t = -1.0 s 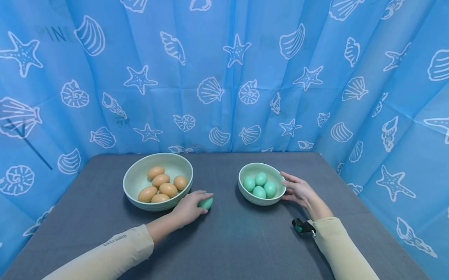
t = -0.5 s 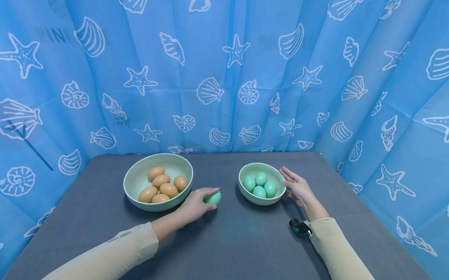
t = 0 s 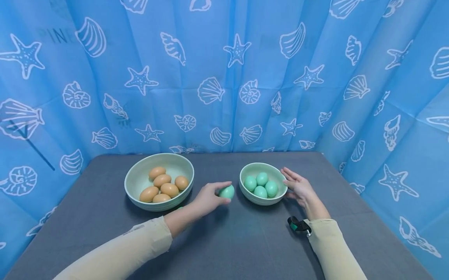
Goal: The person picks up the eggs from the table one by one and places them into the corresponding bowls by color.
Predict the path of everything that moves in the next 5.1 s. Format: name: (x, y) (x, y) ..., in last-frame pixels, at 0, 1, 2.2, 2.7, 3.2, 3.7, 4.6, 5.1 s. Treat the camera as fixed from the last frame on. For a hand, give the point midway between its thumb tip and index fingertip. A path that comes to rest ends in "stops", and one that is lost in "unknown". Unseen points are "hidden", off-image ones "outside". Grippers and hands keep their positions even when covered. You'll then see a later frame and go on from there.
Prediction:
green egg: (227, 193) (252, 184) (262, 181) stops
left hand: (236, 191) (261, 182) (271, 180) (267, 178) (256, 174) (237, 175) (212, 199) (203, 211)

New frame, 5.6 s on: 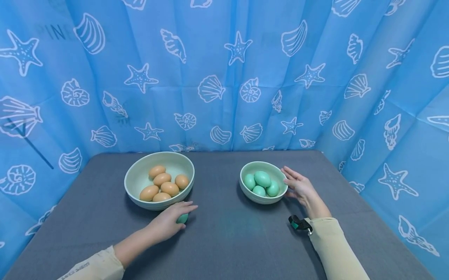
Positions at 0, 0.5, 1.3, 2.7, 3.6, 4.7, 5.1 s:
green egg: (182, 217) (186, 216) (193, 214) (219, 200) (230, 192) (251, 183) (255, 184)
left hand: (196, 216) (196, 224) (204, 215) (230, 200) (240, 191) (261, 183) (265, 183)

